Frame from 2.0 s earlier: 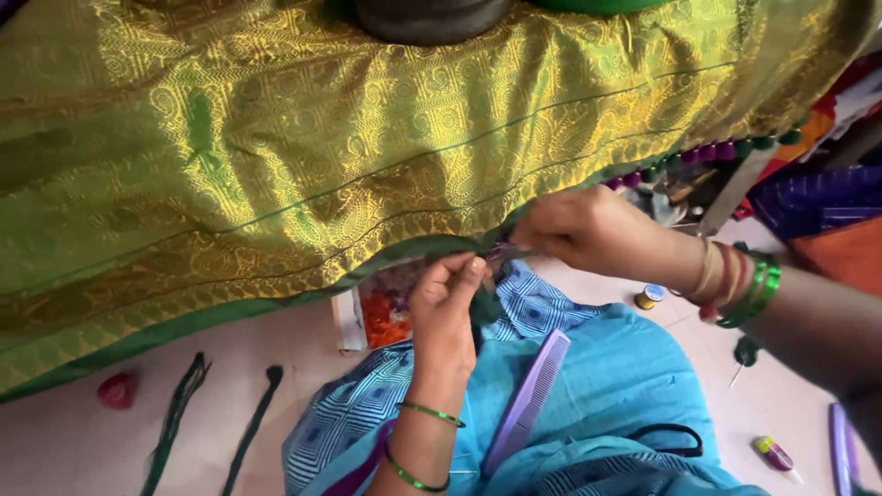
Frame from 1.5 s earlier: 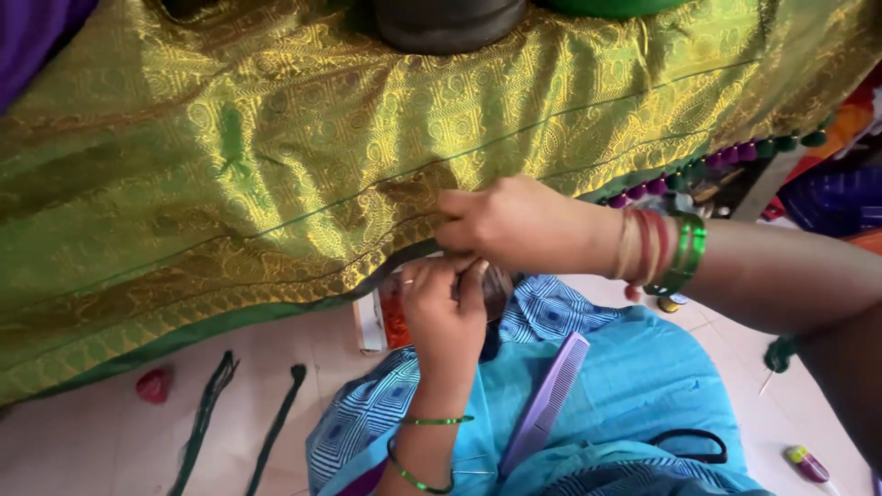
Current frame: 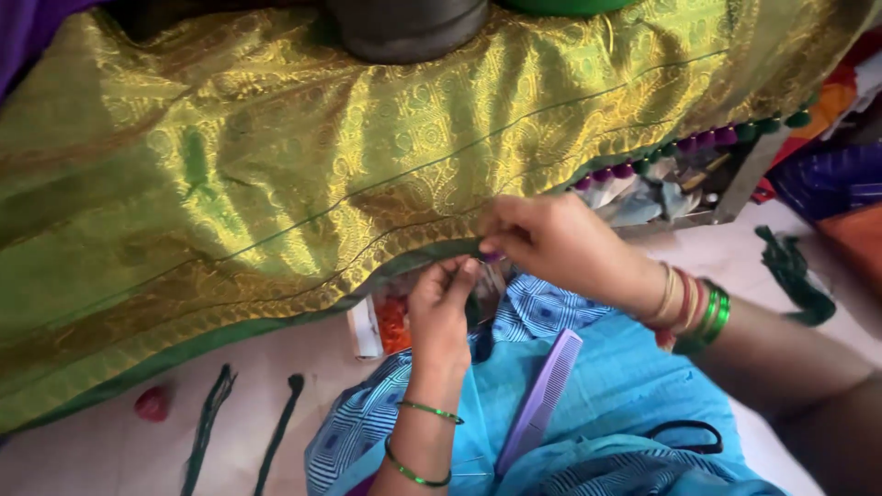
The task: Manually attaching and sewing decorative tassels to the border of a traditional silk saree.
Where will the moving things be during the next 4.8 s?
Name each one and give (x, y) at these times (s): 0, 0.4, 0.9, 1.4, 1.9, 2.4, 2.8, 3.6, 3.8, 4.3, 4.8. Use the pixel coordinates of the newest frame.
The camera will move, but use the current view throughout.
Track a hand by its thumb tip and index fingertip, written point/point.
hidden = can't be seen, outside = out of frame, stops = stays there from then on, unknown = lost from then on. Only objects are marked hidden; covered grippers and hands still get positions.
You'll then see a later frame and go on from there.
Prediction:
dark green thread bundle with needle: (477, 306) (492, 296) (488, 293) (490, 294) (470, 285) (486, 282) (488, 293) (488, 291) (485, 295) (485, 291) (480, 300)
thin gold thread: hidden (483, 261) (478, 262) (476, 259) (457, 260) (469, 259) hidden hidden hidden (476, 262) hidden
left hand: (471, 265)/(473, 260) (483, 271)/(474, 260) (477, 271)/(467, 261) (478, 268)/(470, 273) (437, 261)/(432, 268) (453, 265)/(445, 263) (484, 269)/(476, 267) (477, 268)/(475, 267) (471, 268)/(469, 272) (473, 273)/(471, 275) (469, 273)/(466, 279)
right hand: (497, 239)/(489, 228) (496, 258)/(491, 265) (492, 261)/(486, 261) (489, 257)/(493, 263) (482, 256)/(485, 258) (485, 259)/(489, 258) (486, 256)/(488, 250) (492, 263)/(480, 243) (492, 268)/(470, 259) (495, 263)/(487, 260) (482, 271)/(460, 258)

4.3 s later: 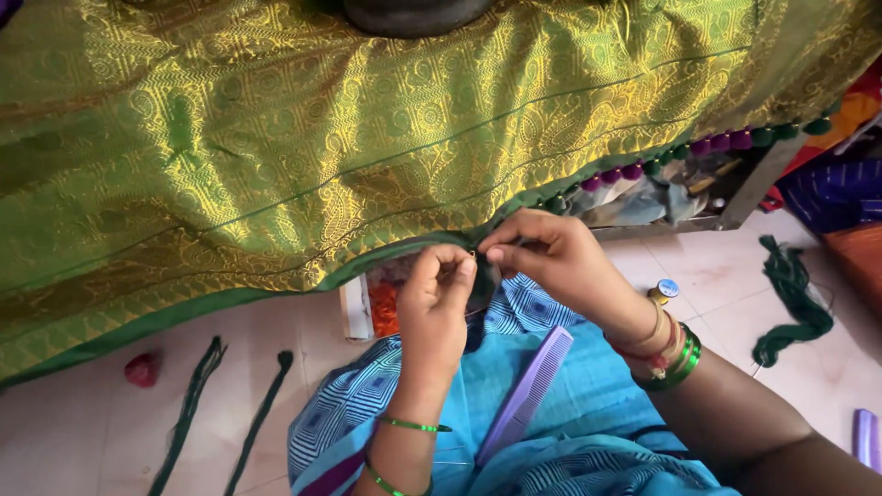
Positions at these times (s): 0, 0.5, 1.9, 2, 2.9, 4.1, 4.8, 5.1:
thin gold thread: (475, 252) hidden hidden (480, 245) (483, 252) (488, 260) (482, 259) (494, 251)
left hand: (471, 263)/(470, 265) (468, 263)/(464, 269) (458, 273)/(475, 242) (456, 254)/(468, 226) (462, 258)/(456, 272) (466, 253)/(469, 238) (458, 249)/(451, 257) (488, 252)/(482, 244)
right hand: (494, 254)/(487, 250) (481, 262)/(458, 247) (493, 249)/(495, 246) (498, 248)/(498, 246) (528, 255)/(499, 247) (528, 274)/(508, 266) (529, 265)/(497, 261) (518, 275)/(499, 264)

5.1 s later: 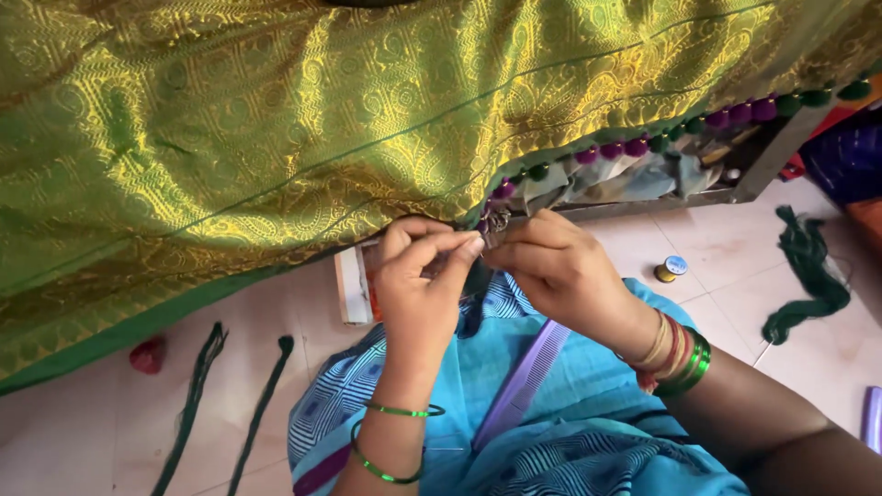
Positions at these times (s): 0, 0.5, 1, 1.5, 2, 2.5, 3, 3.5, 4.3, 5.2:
black-handled scissors: (649, 431) (649, 431) hidden hidden hidden hidden hidden (669, 445) (582, 306) (572, 264)
dark green thread bundle with needle: (477, 278) (467, 282) (463, 286) (470, 281) (477, 285) (476, 285) (481, 280) (488, 270) hidden (457, 245)
thin gold thread: (484, 241) (456, 241) (441, 227) (458, 240) (470, 252) (468, 248) (466, 245) (465, 230) (446, 238) hidden
left hand: (478, 243)/(471, 234) (452, 250)/(450, 251) (446, 251)/(438, 253) (456, 248)/(452, 247) (465, 256)/(460, 255) (447, 244)/(441, 246) (471, 262)/(468, 264) (476, 246)/(467, 246) (435, 251)/(429, 254) (468, 303)/(450, 273)
right hand: (511, 265)/(489, 256) (467, 248)/(451, 189) (461, 256)/(444, 240) (479, 253)/(469, 239) (486, 255)/(484, 242) (498, 246)/(500, 249) (565, 384)/(556, 374) (747, 493)/(724, 457) (634, 373)/(637, 352) (614, 302)/(618, 273)

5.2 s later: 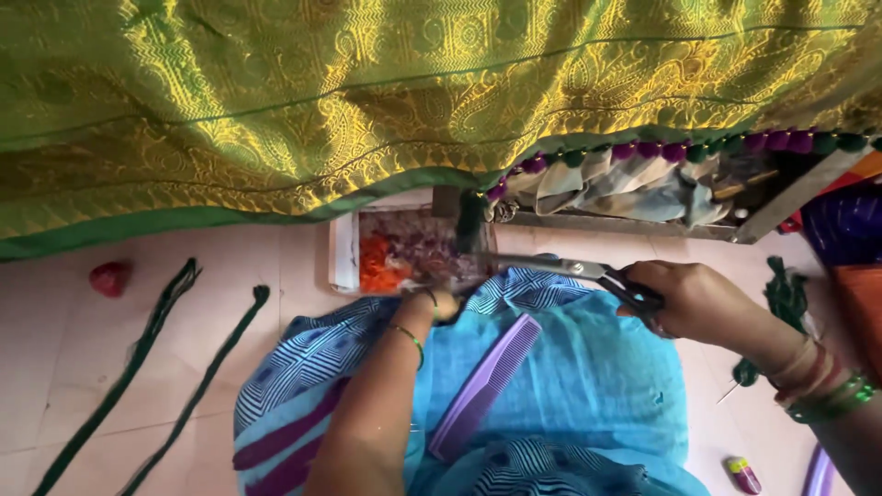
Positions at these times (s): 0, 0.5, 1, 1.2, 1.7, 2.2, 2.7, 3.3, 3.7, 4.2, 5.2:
black-handled scissors: (584, 270) (631, 260) (650, 249) (628, 238) (568, 222) (579, 247) (591, 442) stops
dark green thread bundle with needle: (471, 220) (471, 220) (473, 260) (491, 248) (477, 267) (464, 265) (459, 259) (494, 255) (515, 276) stops
green and gold silk saree: (386, 83) (386, 83) (386, 83) (386, 83) (386, 83) (386, 83) (386, 83) (386, 83) (386, 83) (386, 83) (429, 90)
left hand: (462, 295)/(449, 261) (467, 222)/(467, 195) (488, 202)/(495, 201) (487, 215)/(495, 211) (476, 225)/(489, 222) (457, 230)/(469, 230) (444, 223)/(464, 227) (424, 264)/(423, 257) (503, 287)/(502, 264) (508, 313)/(502, 255) (458, 210)/(487, 219)
right hand: (619, 316)/(629, 288) (664, 324)/(671, 273) (669, 323)/(680, 258) (644, 315)/(658, 256) (598, 293)/(615, 230) (621, 299)/(638, 263) (577, 357)/(565, 343) (537, 277)/(534, 259) (502, 277)/(511, 267) (531, 276)/(538, 262) (517, 232)/(513, 227)

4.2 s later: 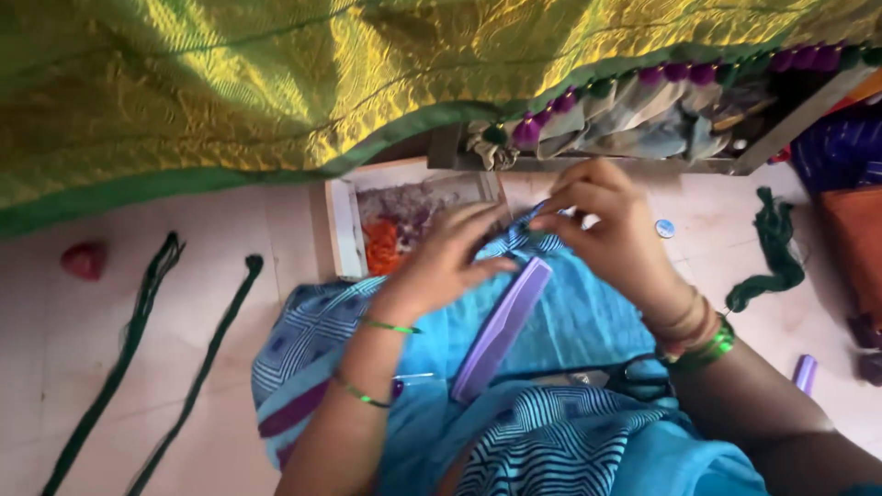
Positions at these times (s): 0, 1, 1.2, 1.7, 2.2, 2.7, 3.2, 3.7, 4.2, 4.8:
dark green thread bundle with needle: (513, 230) (513, 229) (535, 233) (500, 224) (494, 230) (487, 237) (481, 245) (476, 233) (479, 223) (478, 186)
green and gold silk saree: (358, 41) (418, 25) (412, 21) (413, 28) (418, 39) (413, 42) (426, 31) (427, 25) (417, 36) (414, 29)
left hand: (511, 268)/(503, 209) (459, 160)/(490, 168) (476, 173)/(481, 168) (477, 184)/(475, 169) (480, 183)/(479, 157) (482, 145)/(487, 157) (474, 164)/(488, 181) (476, 163)/(484, 171) (459, 151)/(479, 165) (467, 143)/(488, 168)
right hand: (536, 228)/(543, 213) (517, 184)/(512, 179) (511, 188)/(506, 194) (518, 188)/(505, 192) (498, 196)/(494, 198) (507, 208)/(491, 208) (504, 198)/(487, 176) (574, 141)/(575, 143) (480, 176)/(478, 158) (512, 127)/(526, 131)

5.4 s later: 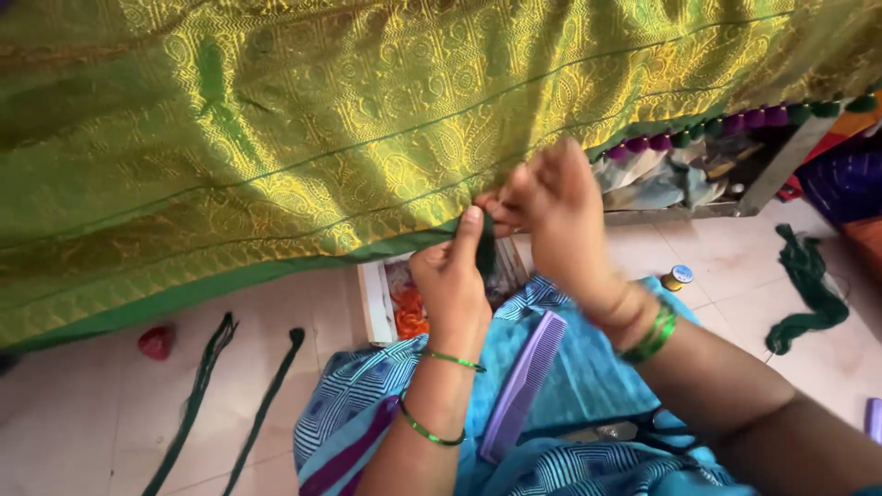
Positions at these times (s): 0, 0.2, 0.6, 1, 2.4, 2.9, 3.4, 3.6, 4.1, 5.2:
purple comb: (524, 384) (524, 384) (524, 384) (524, 384) (513, 398) (569, 210) (558, 244) (563, 196) (555, 240) (541, 419)
dark green thread bundle with needle: (485, 241) (495, 244) (481, 203) (507, 168) (477, 241) (474, 239) (472, 236) (469, 238) (466, 232) (489, 257)
left hand: (473, 207)/(495, 219) (474, 205)/(494, 217) (464, 197)/(484, 199) (473, 210)/(483, 207) (476, 208)/(474, 192) (470, 204)/(479, 213) (471, 205)/(483, 212) (468, 199)/(473, 205) (465, 202)/(477, 211) (474, 207)/(474, 202)
right hand: (525, 177)/(532, 172) (524, 151)/(519, 162) (526, 111)/(540, 109) (586, 75)/(604, 67) (519, 363)/(508, 358) (560, 244)/(533, 213) (566, 240)/(526, 225) (566, 209)/(529, 188) (562, 242)/(527, 224) (501, 254)/(484, 279)

